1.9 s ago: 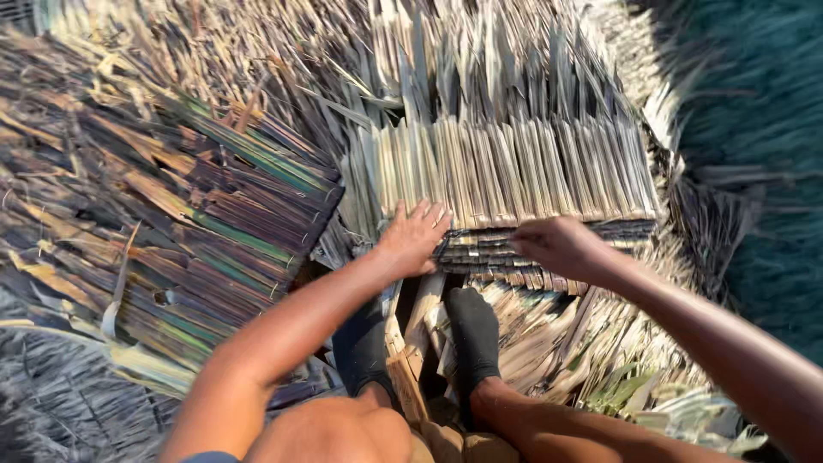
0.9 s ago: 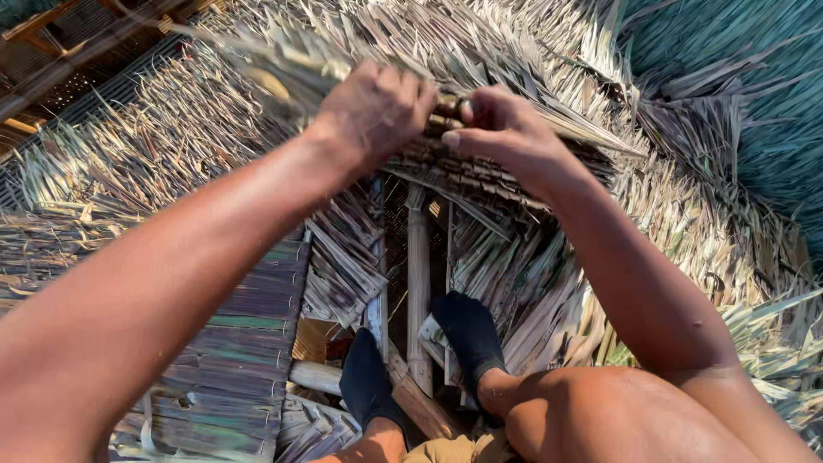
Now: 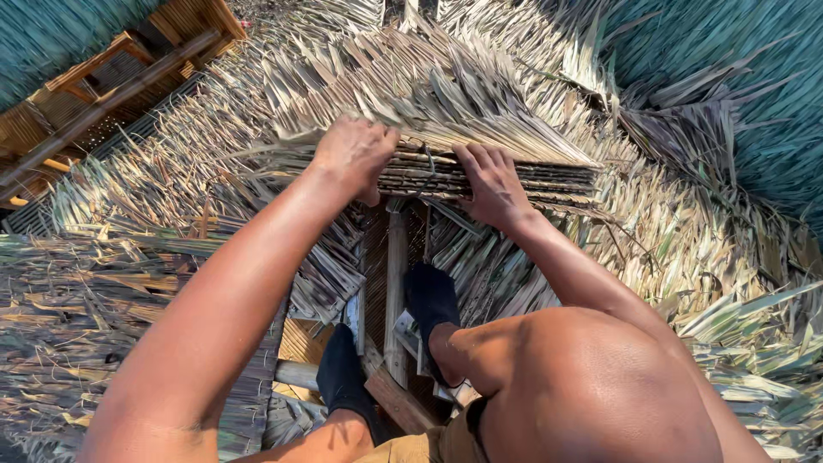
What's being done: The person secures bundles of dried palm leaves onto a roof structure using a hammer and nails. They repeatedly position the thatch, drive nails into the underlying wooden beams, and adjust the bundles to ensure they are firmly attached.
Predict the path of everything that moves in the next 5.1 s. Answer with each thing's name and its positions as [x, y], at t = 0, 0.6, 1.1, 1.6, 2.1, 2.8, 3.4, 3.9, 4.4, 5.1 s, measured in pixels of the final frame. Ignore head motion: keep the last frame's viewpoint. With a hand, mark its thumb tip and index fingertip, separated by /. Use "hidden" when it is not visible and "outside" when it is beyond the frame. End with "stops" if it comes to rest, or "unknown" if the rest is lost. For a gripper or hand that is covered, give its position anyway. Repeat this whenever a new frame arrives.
pale tan palm thatch bundle: [435, 148] [428, 123] outside [230, 131] [216, 101] [431, 13] [611, 144] [618, 165] [620, 220] [612, 227]
brown palm thatch bundle with blue tie: hidden hidden [283, 18] [383, 92] [386, 97] [563, 107] [589, 236] [743, 345] outside outside
left hand: [368, 197]/[382, 128] [424, 103]/[414, 106] outside [251, 164]/[252, 163] [207, 108]/[208, 106] [499, 11]/outside [580, 169]/[579, 158] [590, 203]/[587, 194] [588, 238]/[593, 230] [567, 233]/[569, 227]
right hand: [459, 198]/[457, 141] [447, 171]/[444, 110] outside [339, 165]/[350, 149] [345, 145]/[358, 158] [576, 161]/[595, 155] [587, 256]/[595, 263] [754, 436]/outside outside outside

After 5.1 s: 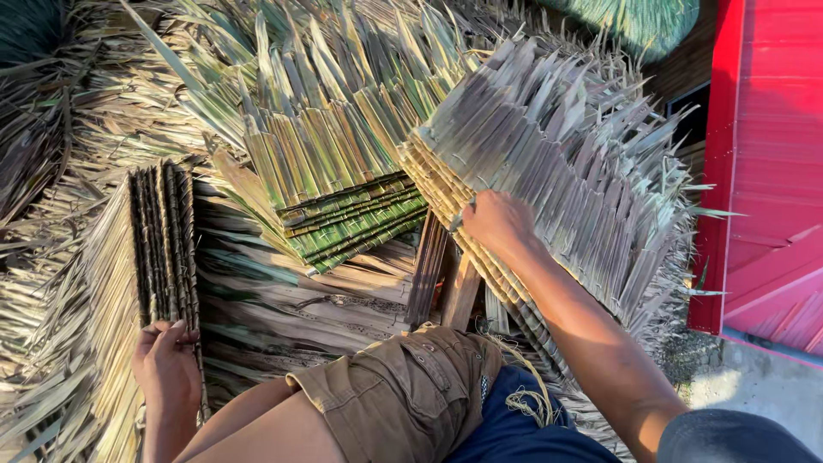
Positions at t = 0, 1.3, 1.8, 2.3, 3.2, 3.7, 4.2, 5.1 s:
pale tan palm thatch bundle: [141, 283] outside outside outside outside outside outside outside
left hand: [176, 322]/[167, 326] outside outside outside outside outside outside outside
right hand: [463, 203]/[479, 208] [273, 350]/[262, 341] outside outside outside outside outside outside

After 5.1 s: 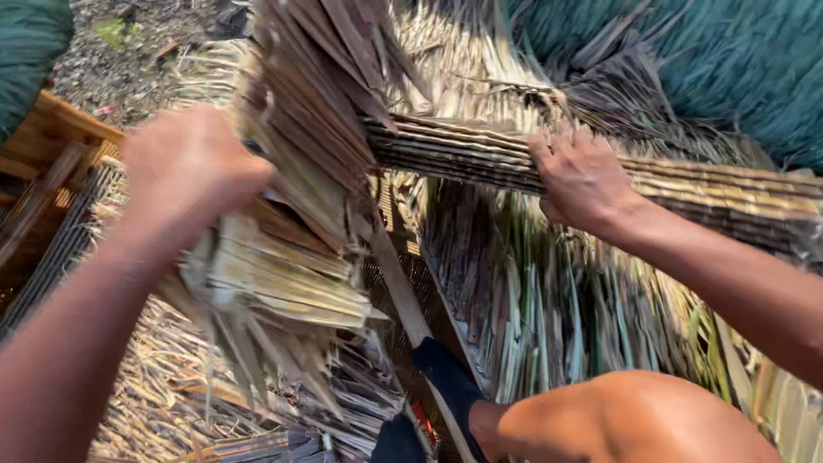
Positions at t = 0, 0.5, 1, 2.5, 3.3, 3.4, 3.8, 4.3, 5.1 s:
pale tan palm thatch bundle: [302, 167] [456, 192] [568, 211] [696, 298] [552, 201] [540, 201] [519, 178] [504, 150] [507, 140]
grey-brown palm thatch bundle: [592, 174] [739, 315] hidden outside [739, 387] stops
left hand: [252, 186]/[232, 184] [430, 281]/[421, 244] [509, 300]/[514, 271] [595, 300]/[623, 282] [458, 219]/[477, 199] [454, 219]/[470, 201] [439, 198]/[454, 185] [445, 181]/[450, 170] [449, 164]/[459, 155]
right hand: [563, 192]/[546, 145] [720, 352]/[781, 294] unknown

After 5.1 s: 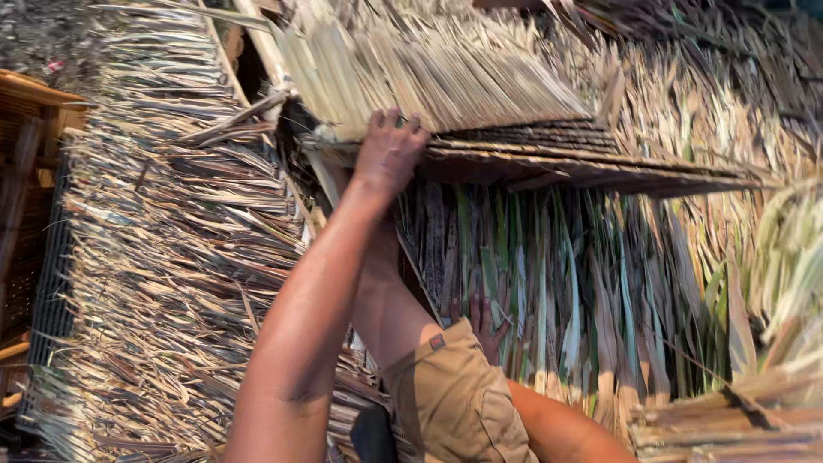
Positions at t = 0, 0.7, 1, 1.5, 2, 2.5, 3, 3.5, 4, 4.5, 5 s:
pale tan palm thatch bundle: [476, 109] [496, 126] [501, 64] [503, 50] outside outside outside outside outside outside hidden
loose piece of dried palm leaves: hidden hidden hidden hidden hidden [230, 69] outside hidden hidden hidden hidden
left hand: [407, 150]/[417, 136] [401, 171]/[422, 151] [391, 89]/[415, 72] [405, 50]/[437, 24] outside outside outside [246, 6]/outside outside outside [186, 45]/[176, 37]
right hand: [448, 332]/[458, 301] [449, 332]/[450, 304] [449, 335]/[454, 300] [446, 335]/[452, 295] [439, 239]/[450, 215] [255, 75]/[228, 57] outside outside outside outside unknown

